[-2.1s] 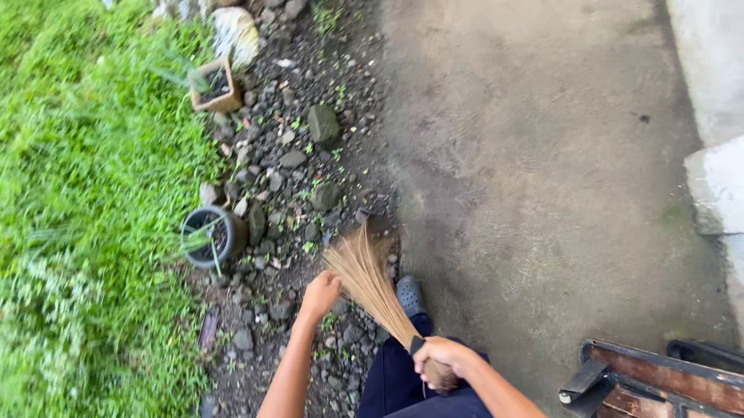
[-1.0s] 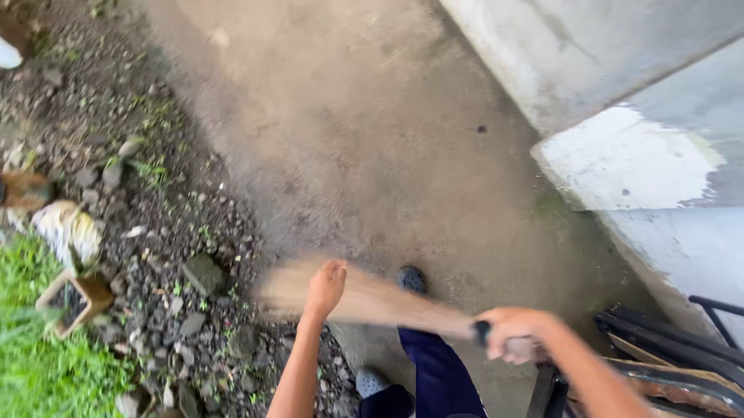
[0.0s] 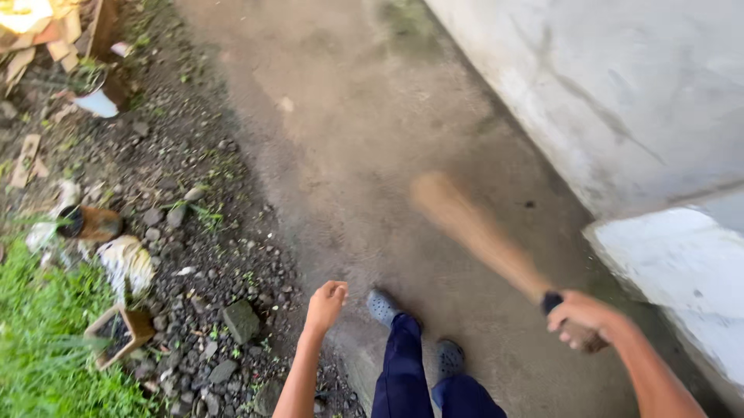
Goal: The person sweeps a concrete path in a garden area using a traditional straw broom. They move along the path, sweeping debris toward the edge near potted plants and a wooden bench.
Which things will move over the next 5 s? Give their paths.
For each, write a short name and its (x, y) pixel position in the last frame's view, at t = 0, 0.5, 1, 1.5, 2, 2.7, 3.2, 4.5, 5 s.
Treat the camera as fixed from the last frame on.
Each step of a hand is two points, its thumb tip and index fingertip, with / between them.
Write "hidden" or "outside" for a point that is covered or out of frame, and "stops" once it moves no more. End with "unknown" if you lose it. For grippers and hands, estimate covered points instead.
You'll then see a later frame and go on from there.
straw broom: (502, 258) (332, 301) (452, 134) (295, 205) (389, 91) (380, 17) (230, 130) outside (196, 13)
left hand: (342, 289)/(345, 288) (290, 279)/(291, 279) (270, 253)/(273, 252) (280, 202)/(282, 204) (266, 157)/(272, 159) (220, 113)/(225, 117) (193, 116)/(197, 121) outside (178, 0)/outside
right hand: (545, 325)/(540, 312) (371, 347)/(374, 344) (444, 187)/(447, 187) (357, 215)/(354, 213) (398, 135)/(399, 137) (403, 39)/(408, 44) (264, 135)/(267, 140) outside (221, 19)/(224, 21)

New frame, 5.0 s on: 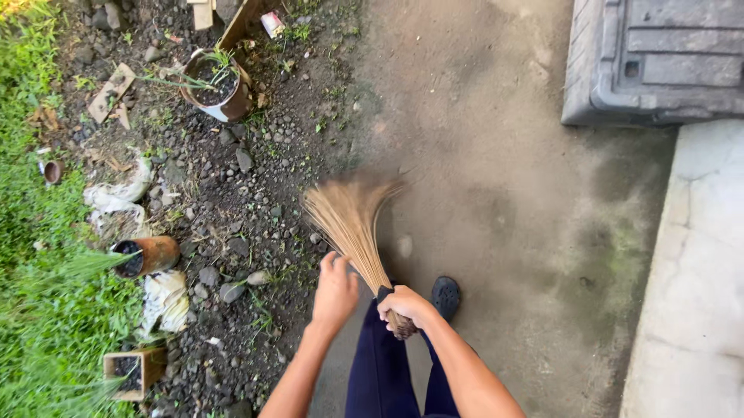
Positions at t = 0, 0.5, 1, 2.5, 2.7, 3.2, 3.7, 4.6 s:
straw broom: (365, 253) (574, 254) (317, 170) outside outside outside outside outside
left hand: (351, 273)/(345, 256) (307, 183)/(307, 175) (283, 166)/(280, 154) outside outside outside outside outside
right hand: (387, 313)/(389, 308) (515, 282)/(517, 289) (349, 232)/(353, 227) (432, 17)/(433, 22) outside outside outside outside

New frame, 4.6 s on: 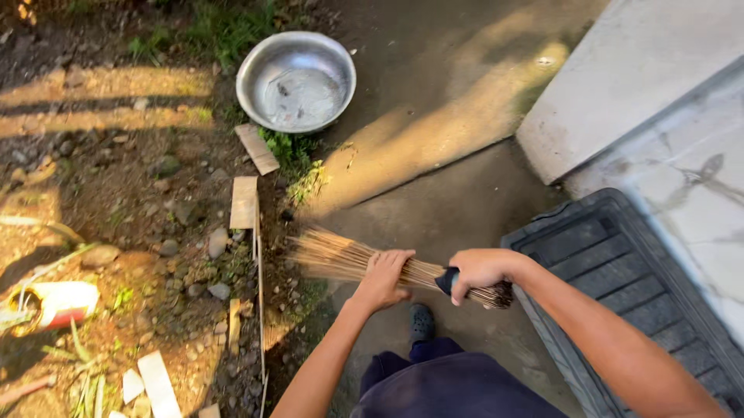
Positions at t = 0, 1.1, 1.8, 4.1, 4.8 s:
straw broom: (407, 271) (436, 75) (483, 143) (402, 141) (397, 135)
left hand: (405, 297)/(411, 258) (368, 79)/(371, 70) (494, 60)/(505, 57) (498, 109)/(507, 128) (434, 154)/(445, 165)
right hand: (457, 304)/(461, 290) (416, 115)/(416, 122) (459, 152)/(448, 151) (381, 129)/(382, 122) (384, 120)/(379, 113)

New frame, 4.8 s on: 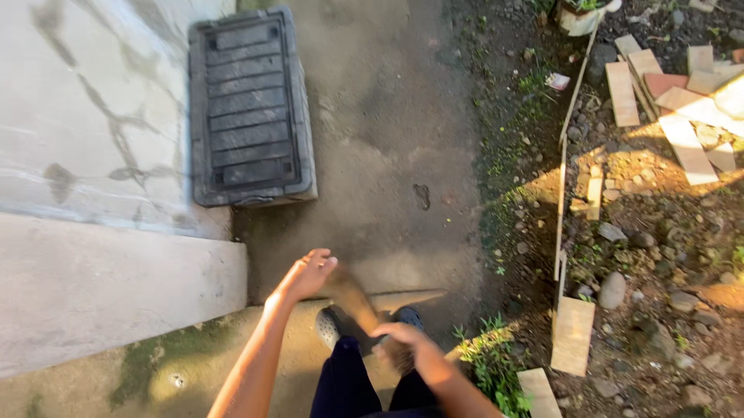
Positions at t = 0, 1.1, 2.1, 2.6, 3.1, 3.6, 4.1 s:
straw broom: (363, 311) (467, 192) (348, 154) (493, 76) (409, 94) (496, 12) (427, 37)
left hand: (333, 262)/(326, 254) (305, 211)/(302, 207) (311, 148)/(311, 147) (328, 95)/(326, 96) (366, 45)/(364, 48) (369, 45)/(365, 48) (339, 20)/(338, 22)
right hand: (371, 334)/(374, 349) (455, 216)/(455, 224) (355, 175)/(354, 186) (460, 99)/(458, 108) (423, 103)/(424, 119) (466, 35)/(462, 46) (440, 53)/(441, 64)

